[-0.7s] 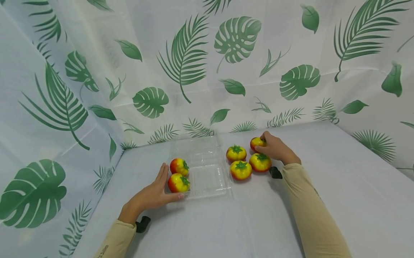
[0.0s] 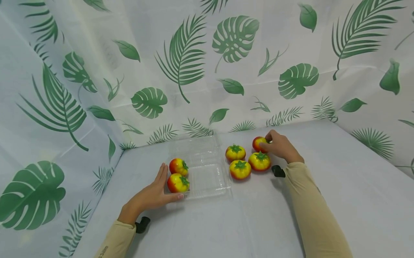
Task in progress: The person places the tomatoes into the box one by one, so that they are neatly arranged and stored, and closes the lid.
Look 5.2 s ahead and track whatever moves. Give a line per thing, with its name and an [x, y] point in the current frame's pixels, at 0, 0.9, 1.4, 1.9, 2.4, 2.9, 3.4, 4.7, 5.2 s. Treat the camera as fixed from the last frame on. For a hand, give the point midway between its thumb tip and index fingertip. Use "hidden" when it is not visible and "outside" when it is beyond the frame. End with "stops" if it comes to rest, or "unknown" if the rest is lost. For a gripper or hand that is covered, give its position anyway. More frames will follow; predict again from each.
red and yellow tomato: [261, 145] [266, 144] [266, 144] [266, 144] [268, 143] [268, 142] [267, 138] [260, 130] [253, 130]
right hand: [269, 143] [269, 140] [269, 142] [269, 141] [272, 141] [272, 139] [272, 135] [264, 127] [257, 127]

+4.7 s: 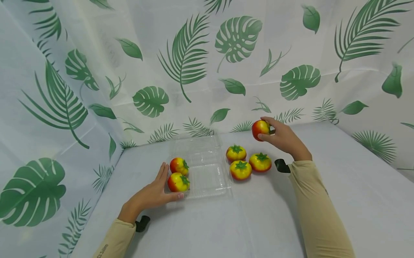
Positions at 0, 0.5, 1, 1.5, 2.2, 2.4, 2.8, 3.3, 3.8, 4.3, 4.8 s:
red and yellow tomato: [261, 130] [254, 131] [247, 131] [241, 134] [234, 137] [233, 138] [232, 138] [231, 139] [226, 142] [219, 144] [216, 145]
right hand: [265, 127] [259, 128] [252, 129] [246, 131] [239, 135] [237, 136] [237, 136] [235, 137] [230, 140] [224, 141] [220, 142]

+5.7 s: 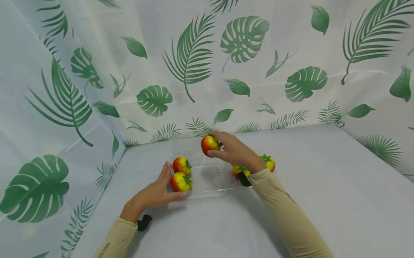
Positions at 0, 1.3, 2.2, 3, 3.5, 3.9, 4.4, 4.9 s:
red and yellow tomato: [210, 146] [202, 156] [200, 164] stops
right hand: [215, 143] [206, 153] [205, 162] [202, 164] [202, 163] [202, 163] [203, 163] [205, 163]

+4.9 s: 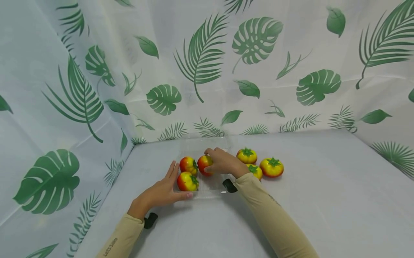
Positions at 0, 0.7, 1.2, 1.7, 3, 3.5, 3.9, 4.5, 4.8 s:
right hand: [212, 164] [214, 161] [219, 151] [228, 147] [266, 152] [271, 161] [269, 166] [270, 164] [271, 161]

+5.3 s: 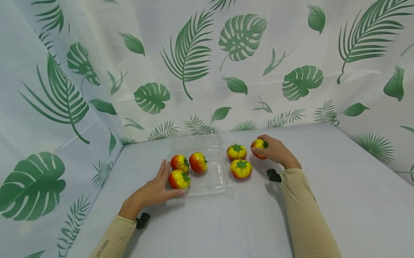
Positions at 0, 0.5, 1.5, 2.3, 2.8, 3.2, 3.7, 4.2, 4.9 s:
red and yellow tomato: [260, 148] [258, 141] [248, 136] [236, 140] [230, 143] [225, 145] [218, 148] [211, 150] [202, 157]
right hand: [261, 145] [259, 137] [249, 133] [238, 137] [231, 141] [227, 142] [219, 145] [212, 148] [204, 156]

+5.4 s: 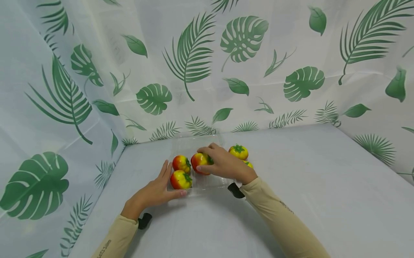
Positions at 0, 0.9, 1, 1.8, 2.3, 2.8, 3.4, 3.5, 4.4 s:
red and yellow tomato: [204, 162] [205, 167] [205, 168] [203, 172] [201, 176] stops
right hand: [204, 161] [206, 165] [205, 166] [206, 170] [205, 174] [204, 177] [205, 177] [205, 177] [208, 171]

